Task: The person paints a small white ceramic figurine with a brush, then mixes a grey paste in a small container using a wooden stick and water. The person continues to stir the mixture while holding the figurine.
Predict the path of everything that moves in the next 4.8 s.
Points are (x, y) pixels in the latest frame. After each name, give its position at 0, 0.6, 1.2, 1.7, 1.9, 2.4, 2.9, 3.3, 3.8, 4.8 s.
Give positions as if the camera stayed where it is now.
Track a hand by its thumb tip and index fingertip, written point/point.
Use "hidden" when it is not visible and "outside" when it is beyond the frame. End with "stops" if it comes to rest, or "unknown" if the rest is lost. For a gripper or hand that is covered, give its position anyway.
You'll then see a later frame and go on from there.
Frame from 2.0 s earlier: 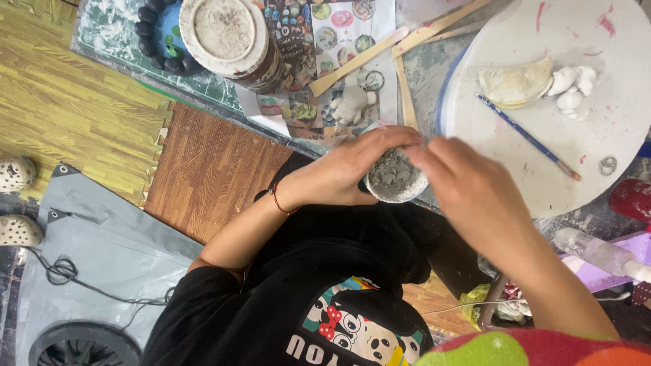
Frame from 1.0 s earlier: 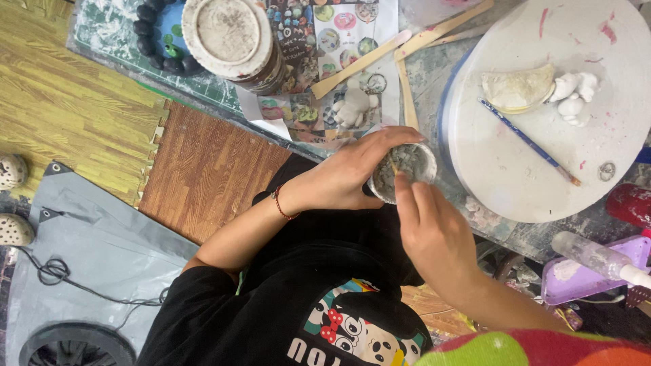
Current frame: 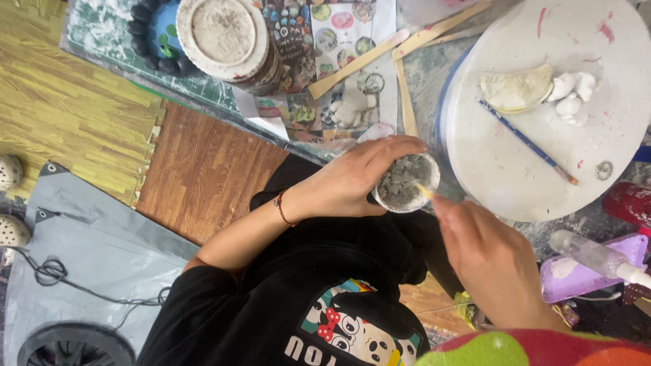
thin wooden stirring stick: (426, 192) (416, 173) (415, 175) (426, 189) (408, 203) (398, 194) (425, 188) (430, 192) (434, 190) (429, 181)
left hand: (392, 209)/(420, 147) (398, 206)/(418, 145) (400, 207)/(419, 153) (405, 205)/(423, 159) (407, 206)/(422, 160) (405, 204)/(421, 147) (406, 204)/(421, 144) (400, 208)/(421, 146) (400, 207)/(421, 146) (389, 210)/(421, 148)
right hand: (440, 221)/(438, 203) (422, 190)/(427, 179) (426, 195)/(426, 181) (438, 211)/(432, 192) (416, 212)/(418, 202) (412, 205)/(411, 197) (430, 201)/(439, 195) (416, 190)/(435, 193) (437, 208)/(446, 200) (427, 196)/(442, 202)

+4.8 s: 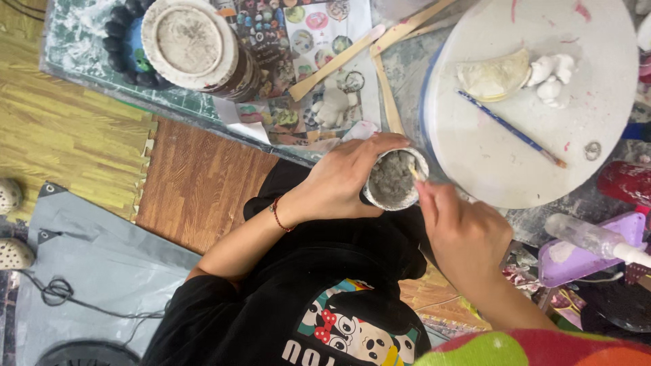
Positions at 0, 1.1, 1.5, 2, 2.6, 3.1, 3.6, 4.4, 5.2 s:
thin wooden stirring stick: (417, 175) (404, 207) (425, 206) (427, 221) (427, 225) (418, 213) (420, 216) (411, 208) (405, 206)
left hand: (379, 206)/(403, 142) (390, 211)/(410, 152) (389, 210)/(409, 151) (392, 208)/(413, 154) (390, 210)/(414, 153) (392, 208)/(413, 152) stops
right hand: (416, 190)/(431, 195) (404, 213)/(417, 212) (420, 217)/(433, 212) (428, 238)/(439, 231) (433, 247)/(444, 240) (428, 219)/(436, 223) (429, 227)/(437, 228) (423, 215)/(425, 218) (416, 218)/(423, 218)

